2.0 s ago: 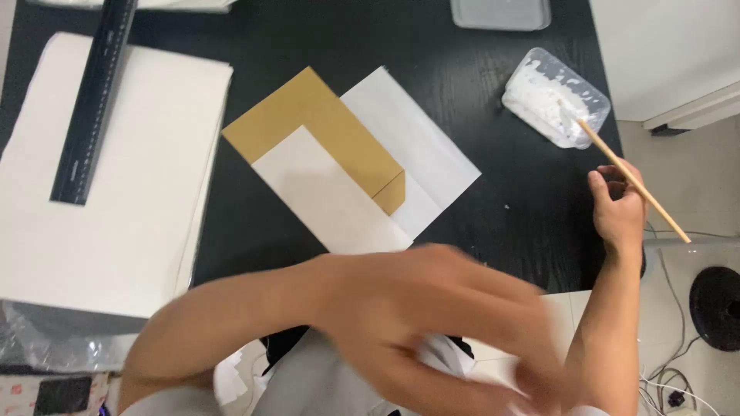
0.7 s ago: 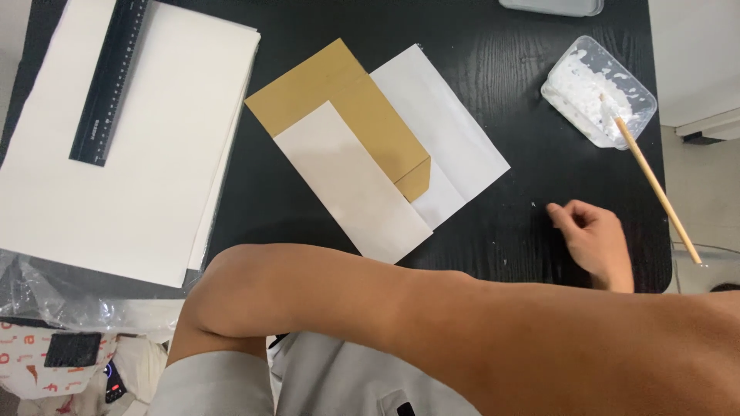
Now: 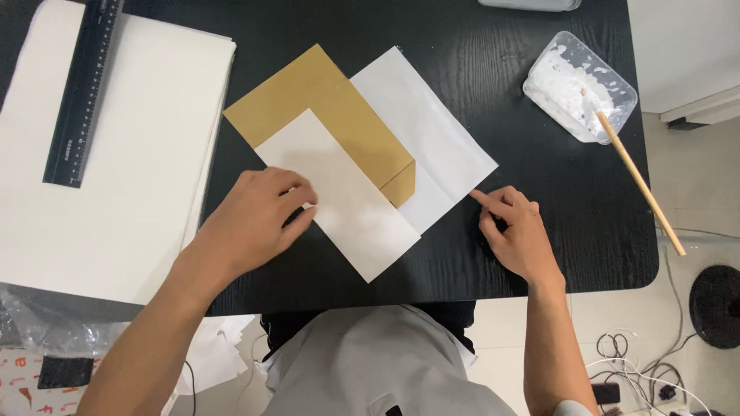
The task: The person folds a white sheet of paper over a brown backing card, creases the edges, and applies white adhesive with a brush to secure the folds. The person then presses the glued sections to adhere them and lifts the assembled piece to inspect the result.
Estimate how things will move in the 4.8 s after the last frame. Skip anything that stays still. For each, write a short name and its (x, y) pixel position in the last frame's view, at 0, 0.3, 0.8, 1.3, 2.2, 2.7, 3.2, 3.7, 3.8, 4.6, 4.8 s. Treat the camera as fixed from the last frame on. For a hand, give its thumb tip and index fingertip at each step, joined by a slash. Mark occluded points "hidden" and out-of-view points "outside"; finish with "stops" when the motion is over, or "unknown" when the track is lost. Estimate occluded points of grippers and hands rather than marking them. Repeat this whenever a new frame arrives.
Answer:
white paper sheet: (399, 162) (394, 161) (395, 159) (404, 155) (400, 154) (398, 154) (397, 151) (400, 151) stops
brown backing card: (325, 106) (325, 106) (324, 107) (331, 103) (321, 90) (320, 91) (314, 91) (319, 90) stops
left hand: (317, 214)/(310, 204) (305, 206)/(302, 201) (299, 204)/(304, 199) (314, 200)/(322, 196) (367, 198)/(374, 176) (366, 197)/(372, 177) (366, 190)/(374, 172) (371, 190)/(380, 172) (371, 190)/(379, 174) (395, 185)/(401, 160) (396, 176)/(397, 140)
right hand: (483, 216)/(468, 196) (498, 187)/(510, 142) (447, 99)/(450, 105) (455, 91)/(456, 91) (416, 145)/(429, 130) (429, 127)/(432, 127) (422, 147)/(424, 147) (419, 158)/(421, 157) (416, 159)/(419, 158) (408, 171)/(415, 158) (409, 178)/(416, 158)

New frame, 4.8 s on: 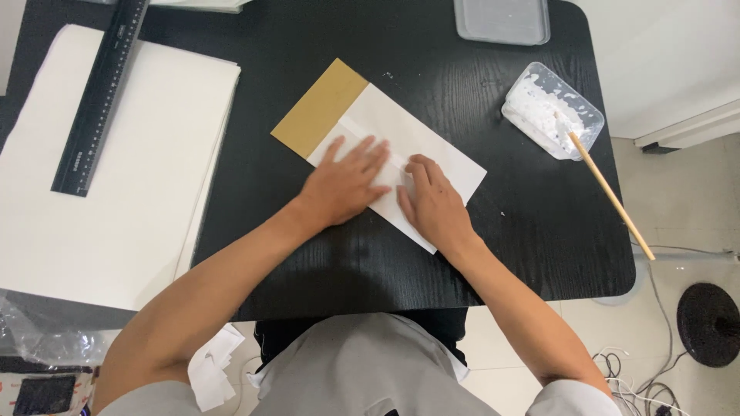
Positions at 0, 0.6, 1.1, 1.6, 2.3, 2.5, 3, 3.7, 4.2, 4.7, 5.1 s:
white paper sheet: (395, 162) (400, 165) (402, 170) (388, 187) (378, 177) (377, 176) (378, 177) (372, 175) stops
brown backing card: (320, 109) (323, 108) (330, 106) (332, 107) (328, 91) (329, 91) (328, 92) (327, 93) (330, 95) (331, 99) (328, 101)
left hand: (388, 187)/(389, 154) (379, 172)/(379, 140) (380, 179)/(382, 146) (356, 195)/(374, 179) (370, 215)/(381, 184) (372, 212)/(379, 188) (376, 209)/(380, 195) (368, 202)/(373, 191) (355, 182)/(359, 151) (361, 174)/(352, 170) outside
right hand: (400, 188)/(407, 170) (385, 221)/(420, 181) (422, 260)/(446, 226) (429, 211)/(419, 196) (394, 158)/(379, 144) (393, 160)/(378, 144) (394, 160)/(377, 143) (394, 161)/(378, 144) (394, 162)/(381, 145) (397, 165)/(384, 147) (395, 170)/(382, 150)

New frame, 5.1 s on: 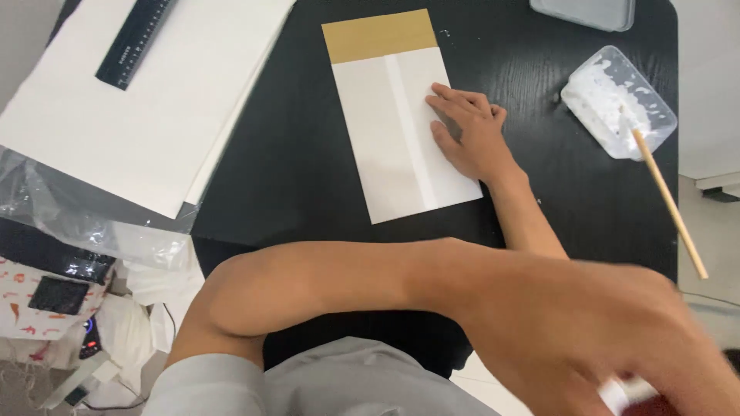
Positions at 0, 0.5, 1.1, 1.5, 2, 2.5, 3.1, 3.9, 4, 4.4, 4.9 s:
white paper sheet: (407, 129) (411, 128) (415, 127) (414, 127) (407, 127) (405, 124) (408, 124) (406, 120) (405, 118) (409, 111) (402, 119)
brown backing card: (379, 36) (380, 34) (381, 33) (382, 34) (378, 36) (376, 33) (374, 32) (369, 29) (366, 28) (362, 28) (391, 26)
left hand: outside outside/(605, 407) (614, 383)/(573, 327) (613, 379)/(562, 311) (367, 122)/(375, 119) (363, 121)/(374, 121) (370, 128)/(376, 124) (380, 158)/(379, 128) (381, 155)/(379, 128) (385, 159)/(382, 130) (369, 144)/(366, 130)
right hand: (435, 126)/(426, 102) (436, 121)/(431, 98) (437, 122)/(433, 98) (440, 124)/(434, 102) (452, 235)/(454, 220) (418, 238)/(444, 214) (426, 213)/(452, 176) (423, 192)/(456, 175) (424, 192)/(456, 175) (430, 184)/(458, 160) (465, 140)/(459, 118)

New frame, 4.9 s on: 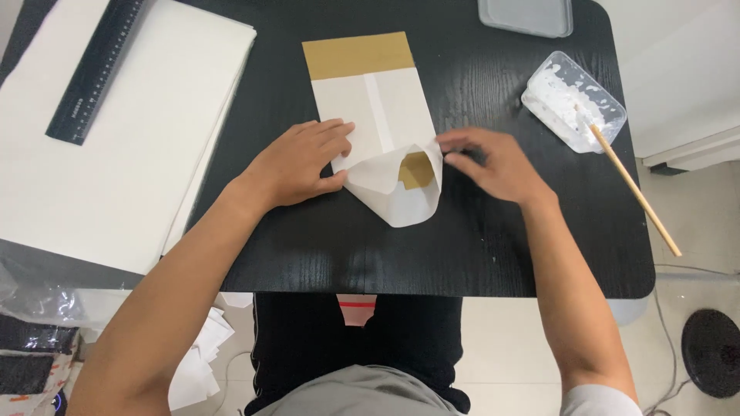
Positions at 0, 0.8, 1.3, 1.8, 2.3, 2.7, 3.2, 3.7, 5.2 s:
brown backing card: (358, 55) (365, 55) (369, 52) (373, 51) (365, 51) (358, 48) stops
left hand: (349, 172)/(344, 157) (348, 182)/(350, 179) (367, 164)/(377, 151) (383, 174)/(394, 153) (340, 166)/(347, 161) (338, 158)/(339, 153) (338, 154)/(339, 149) (336, 154)/(337, 150) (339, 154)/(341, 144)
right hand: (444, 158)/(435, 138) (432, 169)/(426, 164) (430, 170)/(423, 162) (429, 171)/(424, 164) (426, 162)/(425, 160) (427, 151)/(425, 147) (425, 148)/(424, 140) (394, 116)/(391, 110) (401, 119)/(397, 115)

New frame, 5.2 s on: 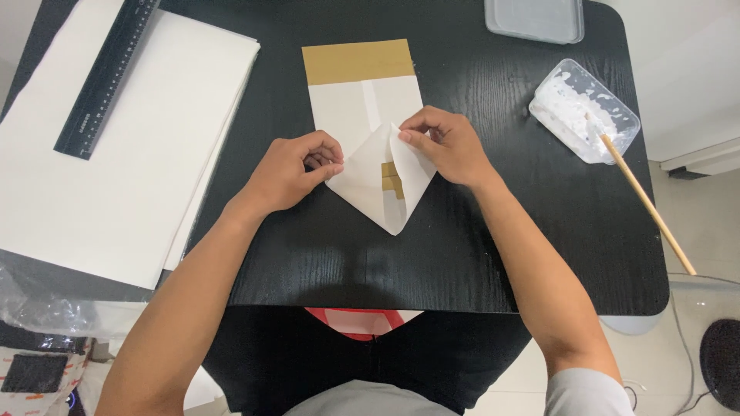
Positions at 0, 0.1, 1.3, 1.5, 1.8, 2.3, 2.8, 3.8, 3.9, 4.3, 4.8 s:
left hand: (339, 168)/(341, 158) (340, 168)/(342, 159) (352, 145)/(355, 148) (352, 147)/(355, 148) (363, 134)/(366, 134) (375, 121)/(382, 106) (377, 108)/(382, 106) (386, 116)/(383, 111) (387, 117)/(383, 110) (384, 120)/(380, 120) (384, 121)/(378, 121)
right hand: (402, 132)/(398, 129) (395, 128)/(392, 124) (411, 150)/(409, 140) (411, 148)/(409, 140) (410, 146)/(408, 139) (410, 145)/(407, 139) (410, 145)/(407, 139) (410, 142)/(409, 147) stops

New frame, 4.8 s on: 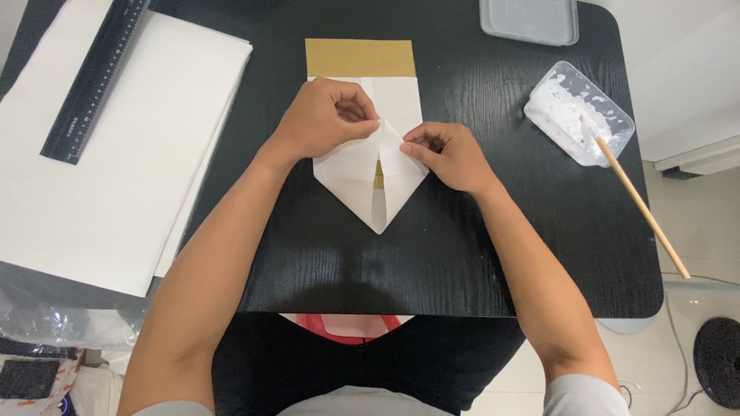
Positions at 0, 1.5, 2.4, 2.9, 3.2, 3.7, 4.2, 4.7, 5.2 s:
left hand: (378, 125)/(372, 125) (378, 113)/(382, 123) (377, 115)/(375, 122) (341, 153)/(344, 146) (330, 169)/(335, 165) (330, 166)/(334, 161) (327, 169)/(333, 161) (319, 184)/(324, 182) (331, 221)/(346, 209)
right hand: (404, 146)/(403, 149) (403, 146)/(402, 150) (403, 146)/(402, 150) (406, 144)/(407, 136) (408, 147)/(409, 143) (428, 188)/(420, 179) (418, 231)/(384, 232) (424, 233)/(384, 234) (426, 233)/(397, 213)

